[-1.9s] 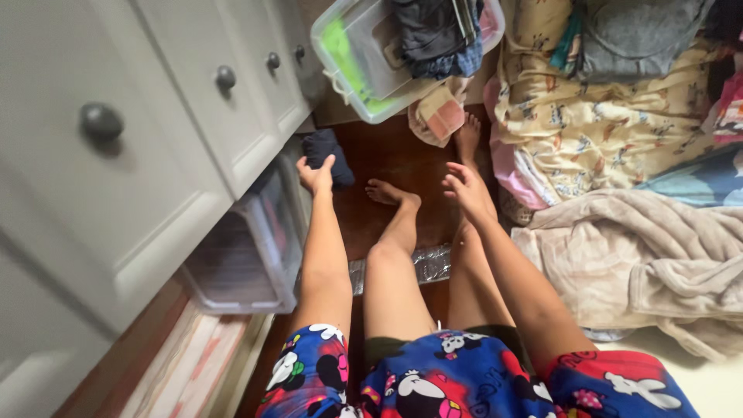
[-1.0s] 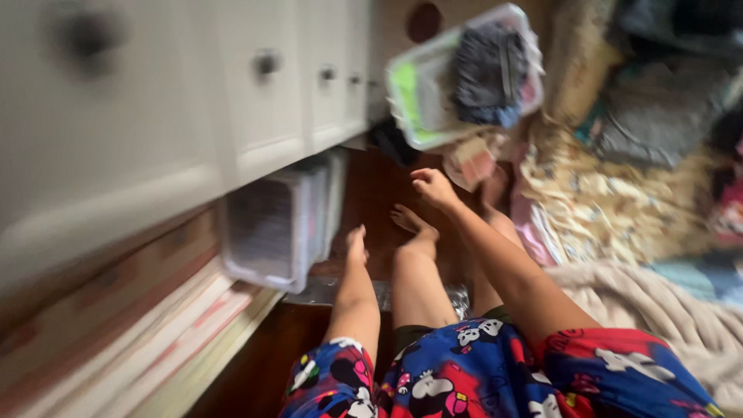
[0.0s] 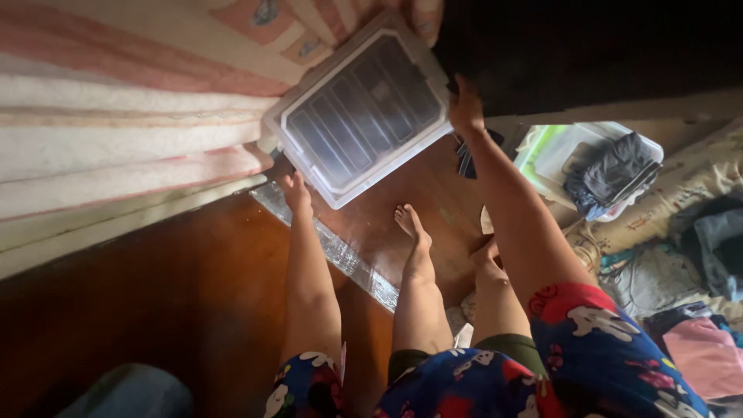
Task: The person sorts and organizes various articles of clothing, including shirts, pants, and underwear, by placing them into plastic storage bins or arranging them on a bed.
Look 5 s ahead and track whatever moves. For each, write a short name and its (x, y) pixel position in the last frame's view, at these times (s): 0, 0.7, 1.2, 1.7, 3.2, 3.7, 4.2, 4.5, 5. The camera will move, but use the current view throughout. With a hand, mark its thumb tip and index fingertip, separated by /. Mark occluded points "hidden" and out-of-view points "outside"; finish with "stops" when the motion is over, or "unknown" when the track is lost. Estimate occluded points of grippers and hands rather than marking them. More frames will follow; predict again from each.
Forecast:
clear plastic storage bin: (362, 122) (362, 122) (362, 122) (362, 122) (291, 155) (371, 220) (534, 269) (598, 287) (604, 275)
clear plastic bin lid: (360, 110) (353, 106) (386, 153) (447, 267) (482, 249) (552, 280) (670, 321) (679, 315) (687, 286)
left hand: (296, 167)/(288, 169) (297, 173)/(297, 172) (308, 205)/(315, 196) (349, 230)/(359, 225) (312, 163)/(313, 154) (360, 254)/(362, 253) (466, 295)/(465, 292) (506, 299)/(502, 295) (517, 294)/(514, 281)
right hand: (452, 91)/(458, 70) (433, 57)/(441, 33) (485, 126)/(498, 107) (505, 266)/(512, 254) (508, 302)/(521, 302) (549, 351)/(550, 345) (616, 384)/(625, 393) (624, 383)/(629, 385) (635, 345)/(643, 341)

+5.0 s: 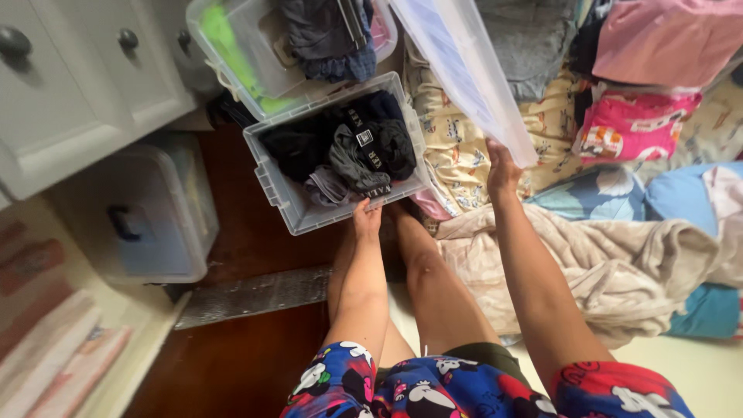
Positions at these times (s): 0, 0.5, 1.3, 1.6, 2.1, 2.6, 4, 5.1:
clear plastic storage bin: (339, 157) (315, 175) (339, 141) stops
clear plastic bin lid: (464, 64) (361, 73) (415, 144) (399, 155) (274, 82) (205, 23) (215, 19) (215, 19)
left hand: (367, 190)/(362, 177) (352, 191)/(356, 185) (278, 213)/(287, 205) (268, 193)/(306, 182) (241, 139)/(227, 122) (187, 68)/(157, 50) (300, 168)/(294, 156) (335, 133)/(350, 115)
right hand: (498, 143)/(510, 129) (430, 137)/(426, 131) (503, 139)/(481, 139) (481, 167)/(465, 184) (343, 139)/(344, 143) (357, 172)/(361, 171) (347, 187)/(352, 175) (342, 129)/(357, 113)

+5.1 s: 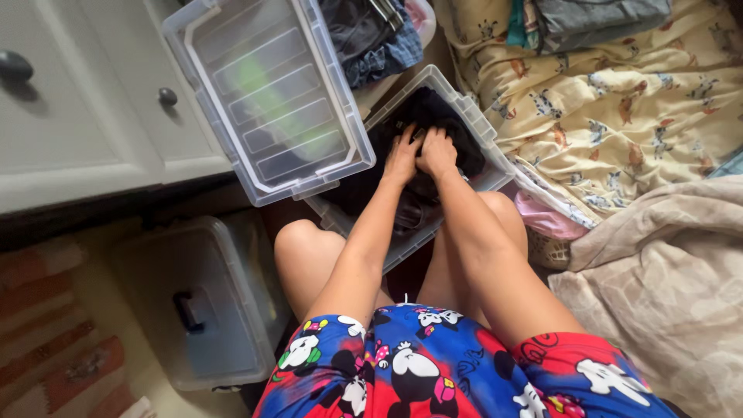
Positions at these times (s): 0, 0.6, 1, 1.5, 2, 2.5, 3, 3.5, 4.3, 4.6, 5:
black briefs: (432, 122) (468, 179) (449, 205) (347, 215) (272, 210) (205, 223) (244, 164) (244, 155) (255, 154) (234, 170) (253, 173)
left hand: (413, 162)/(424, 135) (443, 174)/(441, 144) (398, 161)/(398, 147) (301, 130)/(300, 131) (243, 144)/(231, 125) (224, 228)/(219, 221) (213, 159)/(199, 144) (314, 160)/(277, 119) (302, 147)/(273, 123) (238, 157)/(253, 131) (263, 145)/(257, 136)
right hand: (419, 156)/(432, 132) (483, 136)/(473, 132) (494, 145)/(490, 135) (437, 175)/(435, 145) (404, 116)/(407, 109) (369, 191)/(359, 182) (328, 90)/(325, 72) (313, 151)/(292, 103) (315, 135)/(299, 96) (292, 143)/(276, 122) (320, 142)/(312, 129)

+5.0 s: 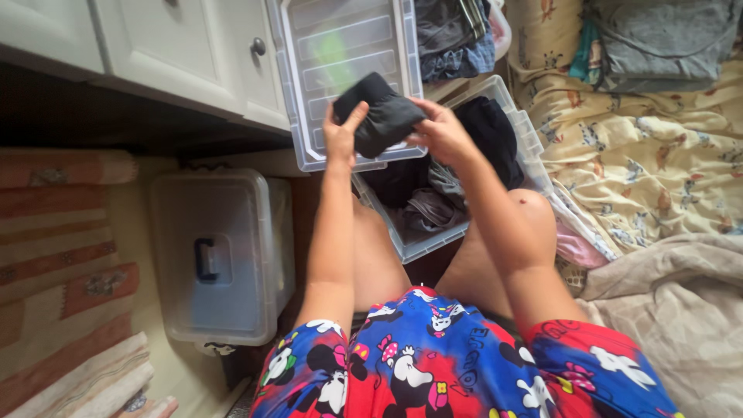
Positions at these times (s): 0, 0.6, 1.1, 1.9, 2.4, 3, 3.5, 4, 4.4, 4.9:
gray briefs with dark waistband: (445, 180) (450, 169) (469, 133) (444, 181) (450, 173) (454, 157) (450, 153) (438, 171) (441, 154) (462, 157)
left hand: (362, 104)/(355, 96) (393, 109)/(374, 80) (477, 174)/(474, 149) (426, 185)/(441, 145) (407, 171)/(414, 144) (408, 156)/(402, 137) (408, 151)/(413, 127) (423, 154)/(444, 134) (416, 141)/(430, 128) (426, 157)/(434, 147)
right hand: (414, 115)/(407, 101) (464, 195)/(472, 179) (489, 102)/(480, 106) (479, 146)/(476, 142) (500, 143)/(502, 133) (502, 149)/(509, 131) (515, 130)/(535, 109) (476, 159)/(476, 146) (471, 167)/(487, 148) (477, 155)/(493, 133)

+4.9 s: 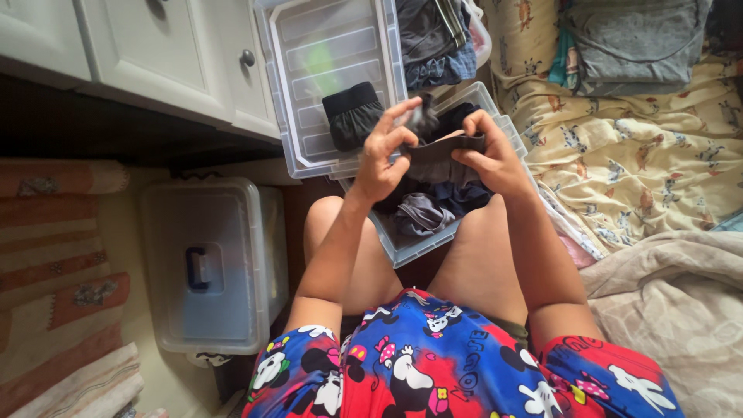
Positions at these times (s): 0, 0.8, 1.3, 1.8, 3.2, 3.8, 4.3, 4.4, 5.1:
gray briefs with dark waistband: (441, 157) (339, 111) (343, 113) (341, 108) (359, 110) stops
black briefs with lettered waistband: hidden hidden hidden hidden (441, 176) (436, 171) (467, 169) (458, 171) (434, 183)
left hand: (405, 157)/(412, 147) (322, 120)/(315, 101) (340, 147)/(331, 128) (322, 117)/(308, 111) (392, 162)/(394, 161) (411, 190)/(397, 163) (434, 178)/(438, 166) (423, 158)/(437, 160) (418, 171)/(427, 175)
right hand: (456, 154)/(469, 133) (369, 154)/(360, 141) (351, 111)/(357, 93) (353, 100)/(355, 65) (442, 153)/(433, 151) (448, 164)/(448, 159) (493, 130)/(491, 116) (484, 134)/(481, 120) (461, 198)/(447, 157)

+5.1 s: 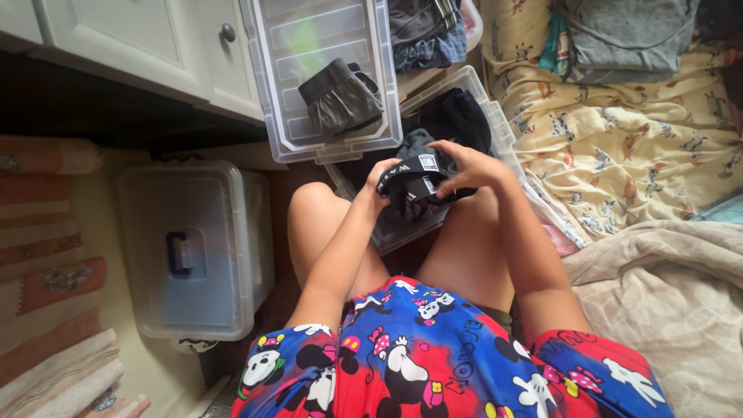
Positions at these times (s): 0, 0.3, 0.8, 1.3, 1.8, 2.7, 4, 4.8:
black briefs with lettered waistband: (416, 174) (423, 176) (428, 171) (407, 124) (355, 120) (376, 69) (359, 129) (330, 80)
left hand: (400, 161)/(409, 165) (391, 147)/(403, 149) (392, 163)/(402, 148) (318, 128)/(316, 112) (293, 171)/(295, 161) (353, 80)/(343, 40) (343, 136)/(348, 108) (354, 88)/(332, 52)
right hand: (441, 190)/(429, 148) (445, 158)/(438, 142) (470, 151)/(462, 129) (488, 83)/(490, 72) (432, 129)/(424, 121) (416, 35)/(417, 28) (360, 117)/(360, 101) (376, 79)/(379, 79)

